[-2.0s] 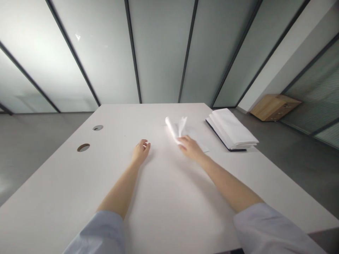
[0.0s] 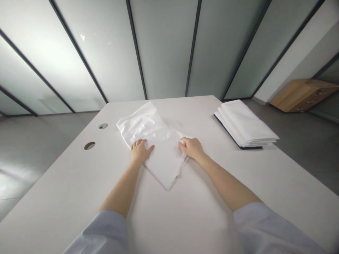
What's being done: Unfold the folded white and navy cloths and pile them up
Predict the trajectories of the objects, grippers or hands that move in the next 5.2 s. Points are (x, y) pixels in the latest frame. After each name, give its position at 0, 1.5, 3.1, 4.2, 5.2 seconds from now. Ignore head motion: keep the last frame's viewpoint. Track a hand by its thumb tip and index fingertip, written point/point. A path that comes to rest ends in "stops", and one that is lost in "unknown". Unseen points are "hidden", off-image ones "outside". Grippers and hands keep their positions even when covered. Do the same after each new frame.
white cloth: (156, 143) (144, 145) (103, 117) (86, 151) (86, 151)
white cloth: (247, 122) (247, 122) (247, 122) (247, 122) (192, 136)
left hand: (150, 145)/(145, 140) (96, 152)/(99, 154) (93, 124)/(86, 120) (136, 139)/(129, 134) (172, 154)/(171, 141)
right hand: (180, 144)/(179, 142) (179, 146)/(179, 140) (198, 139)/(196, 141) (243, 123)/(241, 122) (185, 142)/(185, 139)

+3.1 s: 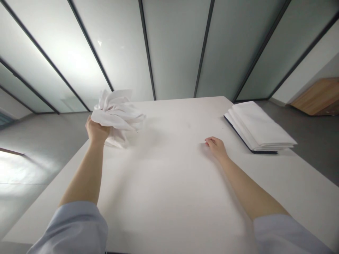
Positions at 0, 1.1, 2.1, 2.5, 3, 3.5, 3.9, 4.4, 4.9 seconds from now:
white cloth: (118, 116) (107, 145) stops
white cloth: (260, 125) (260, 125) (200, 137) (186, 139) (170, 135) (183, 143) (184, 144) (183, 146) (182, 148)
left hand: (109, 122)/(103, 119) (145, 138)/(139, 132) (180, 154)/(179, 141) (181, 161)/(183, 149) (151, 136)/(144, 132) (166, 146)/(161, 139) (167, 146)/(161, 137) (170, 150)/(175, 147) (163, 145)/(166, 141)
right hand: (206, 140)/(204, 142) (255, 125)/(253, 124) (193, 143)/(193, 140) (186, 143)/(185, 142) (195, 143)/(193, 140) (207, 140)/(209, 137) (209, 137)/(208, 136) (187, 145)/(184, 149) (196, 141)/(192, 139)

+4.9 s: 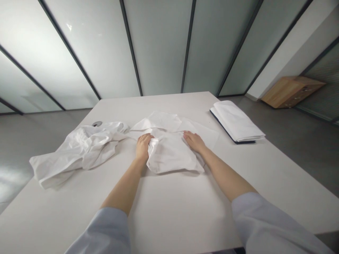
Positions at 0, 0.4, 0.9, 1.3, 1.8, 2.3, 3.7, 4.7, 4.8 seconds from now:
white cloth: (172, 145) (176, 144) (172, 153) (175, 151) (96, 114) (84, 148) stops
white cloth: (238, 120) (238, 120) (238, 120) (238, 120) (238, 120) (238, 120) (233, 119) (174, 135) (173, 132)
left hand: (152, 143)/(155, 139) (155, 146)/(153, 138) (164, 151)/(172, 141) (164, 149)/(166, 147) (84, 117)/(79, 116) (98, 148)/(91, 137) (162, 144)/(161, 140) (171, 151)/(165, 138) (162, 142)/(159, 135)
right hand: (185, 136)/(182, 135) (196, 130)/(199, 129) (173, 149)/(171, 152) (208, 128)/(205, 131) (202, 130)/(200, 132) (200, 131)/(199, 133) (238, 118)/(240, 118) (191, 135)/(190, 135) (192, 134)/(191, 136)

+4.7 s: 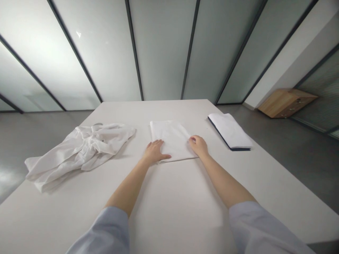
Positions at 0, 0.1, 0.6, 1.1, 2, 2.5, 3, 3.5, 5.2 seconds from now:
white cloth: (172, 140) (171, 137) (169, 134) (157, 134) (174, 145) (172, 150) (168, 145) (174, 143) hidden
left hand: (169, 155)/(163, 142) (160, 146)/(158, 140) (164, 148)/(163, 146) (137, 137)/(130, 129) (162, 150)/(155, 138) (162, 149)/(163, 146) (151, 141)/(150, 140) (156, 139)/(161, 142) unknown
right hand: (189, 140)/(188, 140) (190, 140)/(189, 141) (191, 139)/(189, 141) (180, 145)/(178, 141) (198, 139)/(198, 134) (177, 144)/(172, 143) (185, 139)/(184, 137) (186, 134)/(187, 133) (195, 137)/(195, 140)

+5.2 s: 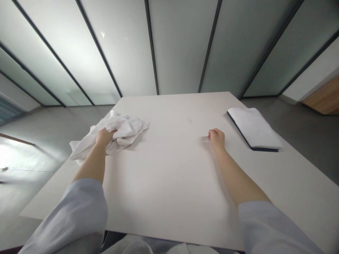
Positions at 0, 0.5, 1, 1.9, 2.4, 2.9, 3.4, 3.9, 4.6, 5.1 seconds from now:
white cloth: (254, 128) (254, 128) (254, 128) (171, 130) (177, 131) (172, 137) (182, 133) (177, 135) (180, 132) (184, 133)

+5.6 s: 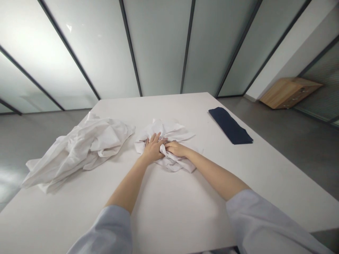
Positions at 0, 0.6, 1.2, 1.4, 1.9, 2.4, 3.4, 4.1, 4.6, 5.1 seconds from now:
white cloth: (167, 143) (160, 130) (104, 134) (96, 134) stops
navy cloth: (230, 126) (230, 126) (230, 126) (230, 126) (230, 126) (227, 124) (172, 136) (170, 135) stops
left hand: (164, 153)/(166, 139) (142, 136)/(145, 127) (109, 141)/(101, 133) (117, 135)/(107, 122) (154, 145)/(154, 140) (154, 144)/(155, 141) (157, 141)/(155, 133) (166, 152)/(171, 143) (159, 142)/(159, 144) (146, 140)/(144, 130)
right hand: (166, 149)/(161, 152) (200, 131)/(197, 132) (195, 133)/(193, 135) (195, 133)/(192, 135) (202, 129)/(199, 130) (231, 131)/(237, 130) (179, 139)/(175, 137) (186, 140)/(182, 141) (185, 136)/(183, 128) (179, 142)/(184, 135)

